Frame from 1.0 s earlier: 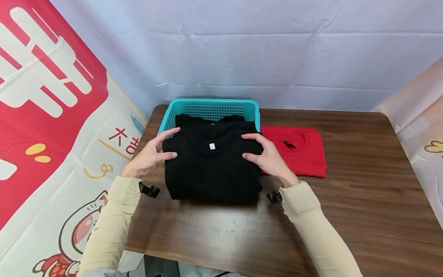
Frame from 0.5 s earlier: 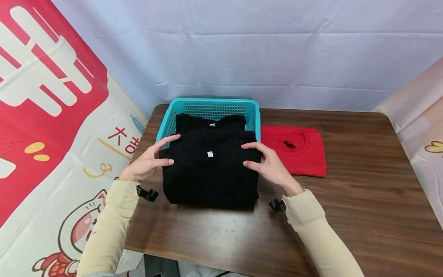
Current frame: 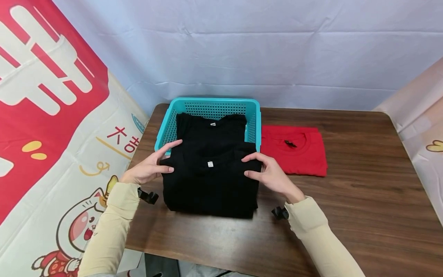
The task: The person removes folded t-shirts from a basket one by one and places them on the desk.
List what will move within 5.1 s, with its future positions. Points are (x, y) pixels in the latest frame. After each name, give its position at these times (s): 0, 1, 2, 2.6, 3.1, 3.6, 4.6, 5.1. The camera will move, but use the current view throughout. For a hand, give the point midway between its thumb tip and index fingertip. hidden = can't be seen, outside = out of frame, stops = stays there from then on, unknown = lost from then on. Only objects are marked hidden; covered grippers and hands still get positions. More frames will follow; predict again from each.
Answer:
plain black folded t-shirt: (211, 182) (211, 196) (212, 202) stops
left hand: (183, 154) (183, 170) (187, 173) (189, 171) (191, 174) (191, 175) (190, 172) (175, 168)
right hand: (249, 166) (249, 183) (250, 188) (249, 186) (250, 186) (250, 185) (253, 180) (265, 169)

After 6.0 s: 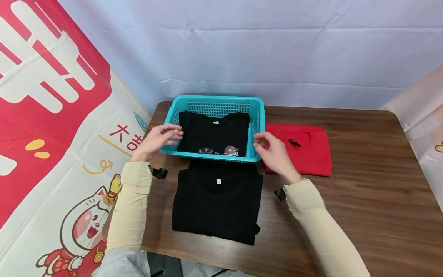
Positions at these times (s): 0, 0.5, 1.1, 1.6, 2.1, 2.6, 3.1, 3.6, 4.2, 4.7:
left hand: (185, 129) (190, 127) (194, 132) (198, 133) (197, 133) (198, 132) stops
right hand: (259, 140) (240, 137) (241, 134) (243, 133) (235, 134) (235, 133) (235, 133) (235, 137) stops

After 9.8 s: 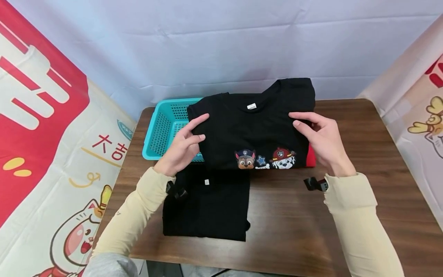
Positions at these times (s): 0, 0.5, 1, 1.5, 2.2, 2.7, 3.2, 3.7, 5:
black t-shirt with cartoon dog print: (254, 131) (264, 148) (272, 161) (280, 175) (295, 193) (299, 200) (303, 207) (305, 210) (309, 213)
left hand: (211, 126) (220, 136) (229, 149) (239, 165) (256, 185) (261, 191) (268, 196) (271, 197) (275, 201)
right hand: (296, 119) (309, 131) (318, 145) (325, 163) (337, 180) (339, 188) (341, 194) stops

